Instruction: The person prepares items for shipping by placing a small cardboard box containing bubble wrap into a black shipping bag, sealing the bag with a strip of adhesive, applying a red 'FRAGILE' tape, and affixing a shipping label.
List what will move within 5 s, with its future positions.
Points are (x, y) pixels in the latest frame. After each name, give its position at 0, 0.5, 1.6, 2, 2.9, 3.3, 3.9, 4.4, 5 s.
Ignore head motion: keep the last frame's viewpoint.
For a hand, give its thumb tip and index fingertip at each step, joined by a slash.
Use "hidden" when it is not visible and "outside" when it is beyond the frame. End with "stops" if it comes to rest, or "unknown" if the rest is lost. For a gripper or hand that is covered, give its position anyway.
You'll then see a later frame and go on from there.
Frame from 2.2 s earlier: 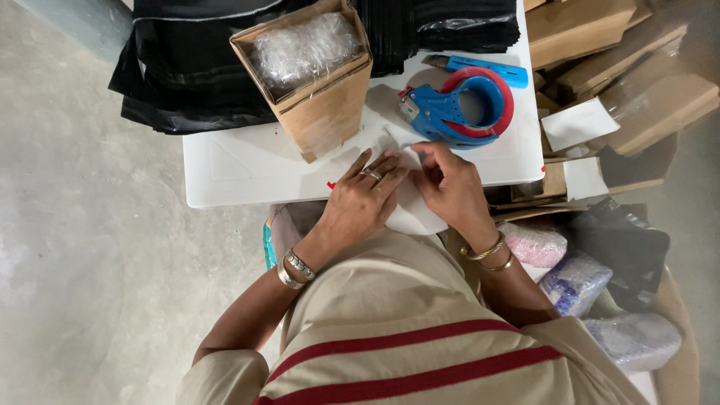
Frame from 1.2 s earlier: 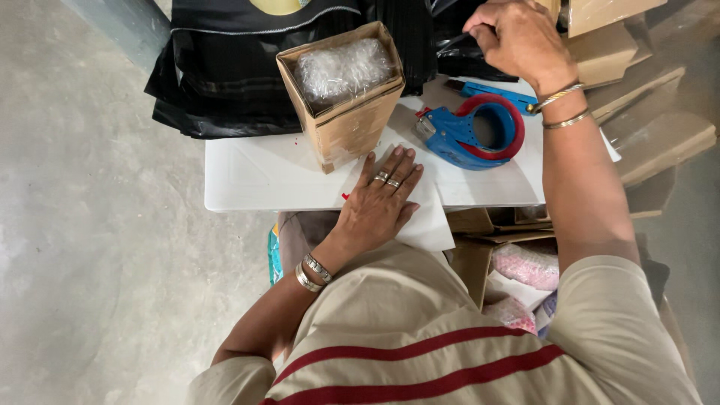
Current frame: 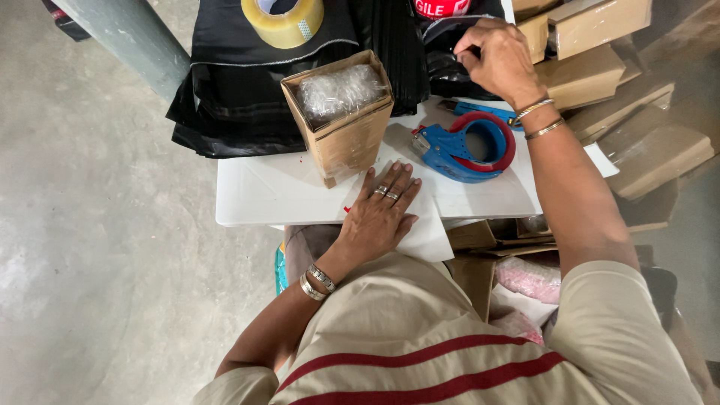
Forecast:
black plastic shipping bag: (452, 62) (476, 56) (434, 223) (402, 241) (386, 190) (436, 201) (387, 148) (392, 119) (384, 110)
left hand: (414, 219)/(417, 180) (428, 204)/(420, 156) (340, 212)/(340, 218) (312, 194)/(312, 203) (293, 100)/(291, 109) (292, 116)/(294, 109) (297, 141)/(301, 128) (299, 161)/(299, 145) (305, 171)/(305, 145)
right hand: (465, 53)/(465, 53) (550, 40)/(553, 31) (509, 183)/(482, 196) (476, 190)/(445, 158) (388, 97)/(387, 107) (380, 129)/(386, 136) (398, 130)/(399, 125) (399, 137)/(396, 124) (385, 163)/(377, 135)

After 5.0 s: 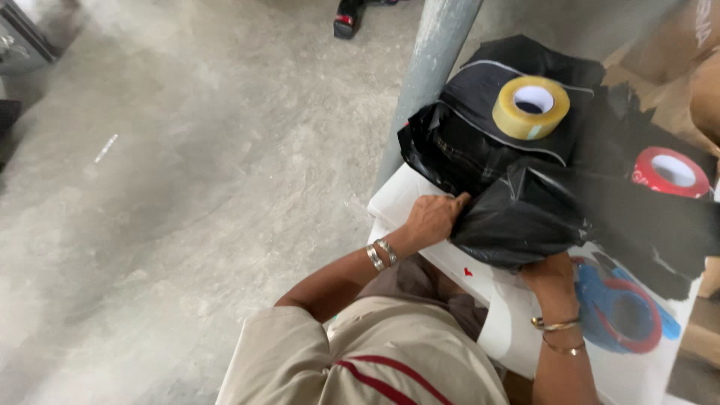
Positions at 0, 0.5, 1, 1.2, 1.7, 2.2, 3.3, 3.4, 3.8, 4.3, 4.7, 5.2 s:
black plastic shipping bag: (551, 216) (547, 211) (524, 160) (524, 157) (572, 179) (592, 169) (571, 170) (627, 111) (502, 178) (475, 221) (487, 216) (483, 218)
left hand: (450, 209)/(467, 192) (463, 249)/(476, 191) (483, 226)/(480, 193) (489, 205)/(479, 189) (540, 97)/(535, 72) (559, 63)/(536, 60) outside/(494, 23) (523, 0)/(466, 25) (423, 227)/(426, 193) (408, 259)/(416, 215) (409, 258)/(416, 221) (403, 253)/(412, 219)
right hand: (514, 253)/(525, 229) (499, 266)/(515, 248) (551, 232)/(543, 214) (567, 227)/(566, 228) outside/(713, 186) outside outside outside (527, 257)/(529, 265) (506, 300)/(515, 304) (436, 272)/(440, 266) (458, 286)/(468, 287)

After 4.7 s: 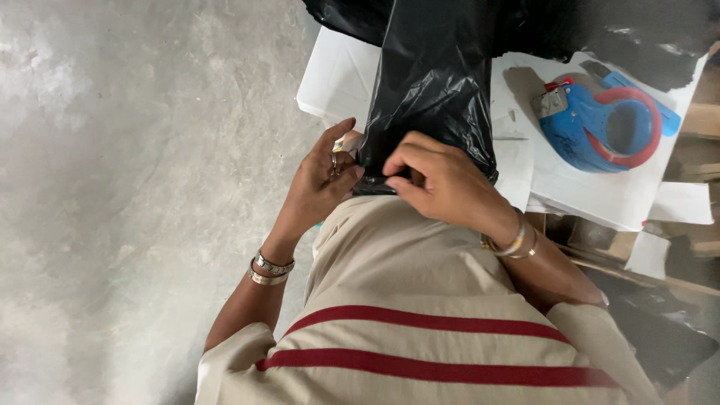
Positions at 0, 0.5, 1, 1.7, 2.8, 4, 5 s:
black plastic shipping bag: (433, 84) (430, 89) (430, 94) (421, 74) (435, 70) (480, 55) (518, 68)
blue tape dispenser with red fragile tape: (600, 126) (600, 126) (600, 126) (600, 126) (600, 126) (600, 126) (572, 118)
left hand: (359, 172)/(353, 123) (352, 167)/(348, 122) (337, 164)/(339, 113) (365, 149)/(405, 143) (376, 112)/(353, 125) (431, 134)/(441, 80) (457, 175)/(468, 155)
right hand: (392, 179)/(395, 171) (423, 185)/(434, 182) unknown

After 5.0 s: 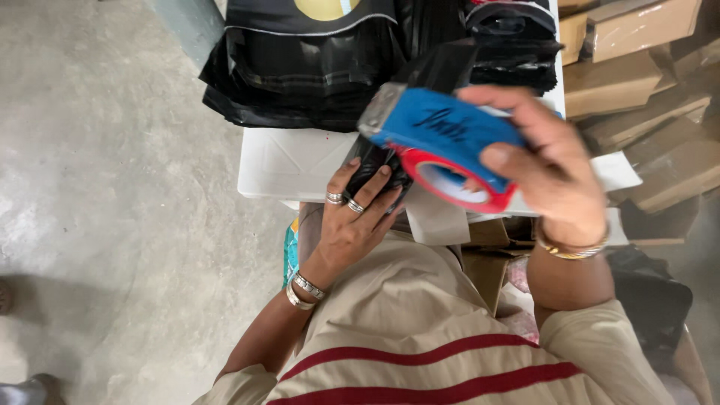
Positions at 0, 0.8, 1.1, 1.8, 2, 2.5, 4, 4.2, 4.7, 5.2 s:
black plastic shipping bag: (411, 107) (419, 98) (437, 113) (435, 94) (434, 94) (408, 92) (386, 101) (392, 107) (359, 152) (359, 152)
blue tape dispenser with red fragile tape: (448, 144) (425, 165) (458, 189) (565, 242) (570, 239) (530, 218) (555, 130) stops
white shipping label: (436, 219) (436, 219) (436, 219) (436, 219) (436, 219) (436, 219) (427, 206) (430, 206) (448, 117) (408, 143)
left hand: (395, 206)/(395, 188) (392, 194)/(351, 137) (395, 199)/(364, 138) (389, 164)/(358, 110) (372, 146)/(346, 107) (304, 134)/(331, 120) (383, 164)/(320, 99) (367, 166)/(336, 101) (389, 196)/(377, 126) (380, 176)/(378, 119)
right hand: (492, 151)/(477, 92) (444, 164)/(430, 123) (492, 210)/(480, 167) (616, 273)/(600, 227) (618, 273)/(611, 233) (544, 246)/(549, 206) (446, 236)/(461, 230) (443, 235)/(444, 226) (473, 167)/(467, 163) (452, 149)/(458, 116)

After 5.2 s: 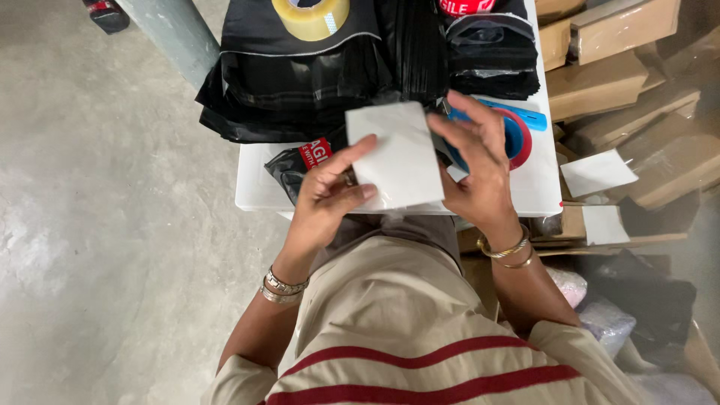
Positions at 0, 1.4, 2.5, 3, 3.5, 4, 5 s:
white shipping label: (394, 155) (413, 155) (377, 116) (399, 128) (399, 153) (389, 171) (379, 143)
left hand: (368, 187)/(364, 135) (393, 172)/(359, 114) (379, 177)/(378, 168) (383, 181)/(377, 184) (403, 209)/(392, 184) (381, 158)/(372, 157) (353, 152)/(347, 150)
right hand: (433, 159)/(435, 128) (407, 197)/(409, 194) (394, 187)/(398, 183) (396, 185)/(405, 174) (408, 162)/(420, 162) (399, 188)/(413, 185) (443, 138)/(448, 136)

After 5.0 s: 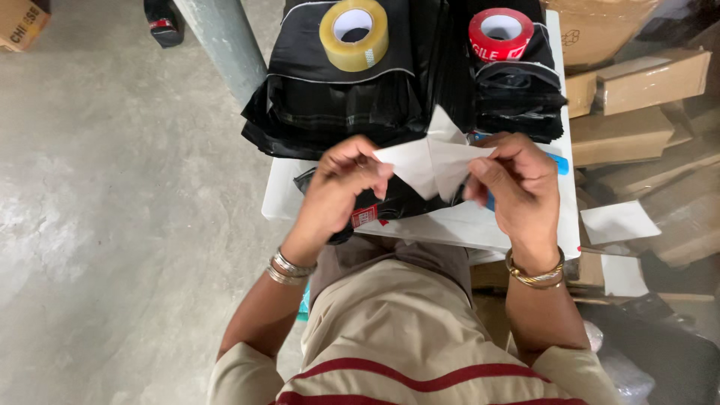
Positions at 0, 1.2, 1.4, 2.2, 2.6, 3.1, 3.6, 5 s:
black plastic shipping bag: (388, 200) (398, 203) (418, 199) (405, 197) (414, 192) (394, 190) (394, 205) hidden
white shipping label: (411, 163) (410, 164) (407, 191) (401, 184) (392, 179) (358, 175) (400, 187) hidden
white label backing paper: (459, 161) (423, 189) (469, 155) (478, 130) (447, 121) (397, 123) (438, 127) (427, 169)
left hand: (387, 168)/(381, 166) (389, 195)/(406, 177) (401, 197)/(421, 169) (402, 219)/(426, 186) (442, 226)/(453, 177) (432, 227)/(428, 184) (400, 215)/(412, 183) (115, 196)/(1, 175)
right hand: (473, 166)/(479, 164) (447, 184)/(447, 183) (496, 148)/(496, 148) (520, 123)/(518, 129) (470, 108)/(463, 103) (394, 167)/(396, 118) (416, 164)/(425, 128) (432, 167)/(426, 163)

